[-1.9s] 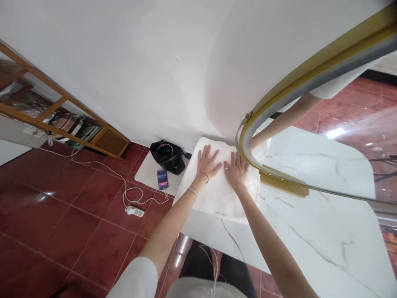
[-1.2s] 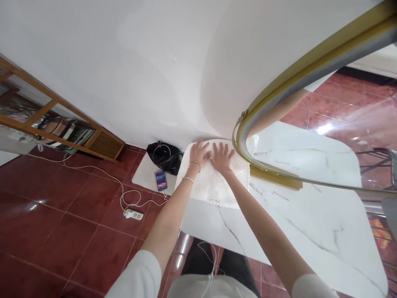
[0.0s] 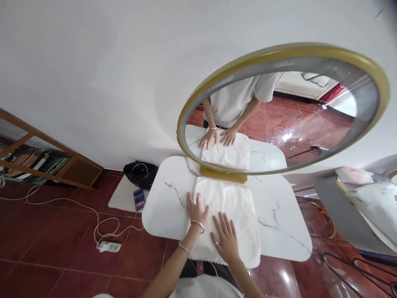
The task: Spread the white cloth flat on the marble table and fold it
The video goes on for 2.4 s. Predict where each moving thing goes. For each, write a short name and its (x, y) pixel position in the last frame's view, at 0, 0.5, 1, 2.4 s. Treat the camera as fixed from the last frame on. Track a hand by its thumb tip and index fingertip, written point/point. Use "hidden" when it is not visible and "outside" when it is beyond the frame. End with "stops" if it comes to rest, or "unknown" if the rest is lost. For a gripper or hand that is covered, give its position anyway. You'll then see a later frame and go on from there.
white cloth: (225, 222) (234, 223) (308, 150) (251, 120)
left hand: (204, 205)/(200, 194) (226, 205)/(238, 203) (313, 85)/(348, 58) (230, 73)/(231, 58)
right hand: (213, 233)/(212, 217) (217, 230)/(214, 216) (324, 135)/(324, 109) (240, 83)/(248, 49)

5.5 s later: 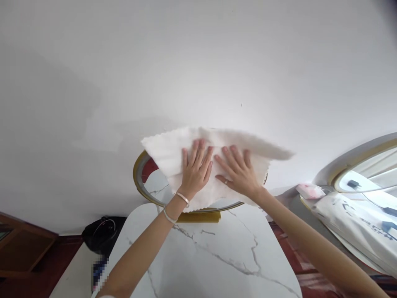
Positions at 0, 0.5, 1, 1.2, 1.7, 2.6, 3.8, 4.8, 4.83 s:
white cloth: (212, 166) (207, 215) (241, 175) (241, 195) (229, 217) (246, 288) (254, 275) (242, 241) (244, 243)
left hand: (211, 164)/(213, 147) (201, 222)/(203, 220) (234, 177)/(244, 164) (235, 196)/(244, 185) (203, 225)/(206, 224) outside/(199, 297) (221, 224)/(218, 220) (231, 210)/(227, 205) (232, 213)/(229, 206)

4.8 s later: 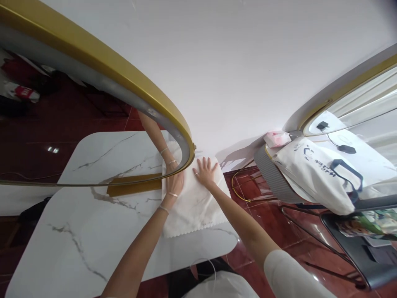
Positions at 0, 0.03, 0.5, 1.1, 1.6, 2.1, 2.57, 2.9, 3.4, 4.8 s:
white cloth: (194, 201) (194, 203) (199, 206) (202, 210) (202, 182) (204, 217) (202, 221) (201, 221) (157, 235) (101, 249)
left hand: (184, 174)/(182, 169) (184, 177)/(183, 170) (190, 186)/(190, 175) (197, 228)/(194, 210) (195, 188)/(192, 176) (197, 232)/(194, 215) (176, 194)/(180, 189) (191, 194)/(187, 181) (148, 204)/(144, 190) (107, 249)/(105, 232)
right hand: (194, 169)/(198, 159) (194, 170)/(198, 160) (193, 182)/(191, 171) (210, 211)/(212, 196) (208, 179)/(211, 168) (212, 224)/(214, 206) (212, 227)/(214, 210) (208, 226)/(211, 208) (166, 249)/(164, 229) (119, 223)/(121, 207)

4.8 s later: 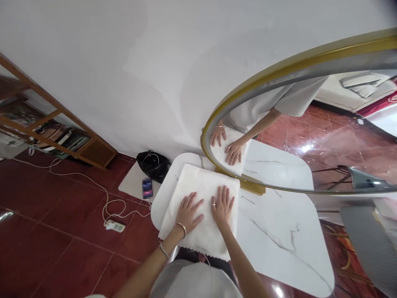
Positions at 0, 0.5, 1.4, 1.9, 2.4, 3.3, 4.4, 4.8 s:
white cloth: (202, 210) (197, 190) (192, 212) (194, 191) (203, 178) (190, 197) (196, 219) (238, 212)
left hand: (202, 213)/(203, 199) (201, 170)/(199, 160) (186, 200)/(185, 187) (193, 177)/(192, 166) (196, 164)/(196, 154) (183, 204)/(185, 187) (187, 226)/(190, 211) (225, 223)/(232, 211)
right hand: (215, 198)/(221, 187) (205, 178)/(210, 167) (194, 199)/(195, 186) (197, 178)/(200, 169) (202, 163)/(207, 156) (195, 193)/(198, 180) (200, 216)/(200, 207) (241, 217)/(241, 211)

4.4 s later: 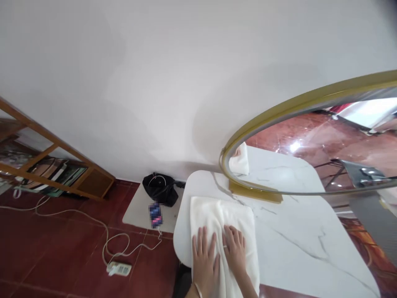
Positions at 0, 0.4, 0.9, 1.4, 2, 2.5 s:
white cloth: (223, 242) (262, 226) (282, 224) outside outside (361, 155)
left hand: (216, 252)/(216, 233) (251, 240)/(255, 225) (264, 217)/(272, 209) outside outside outside
right hand: (227, 238)/(223, 227) (267, 230)/(265, 223) (277, 231)/(272, 224) (388, 218)/outside outside outside

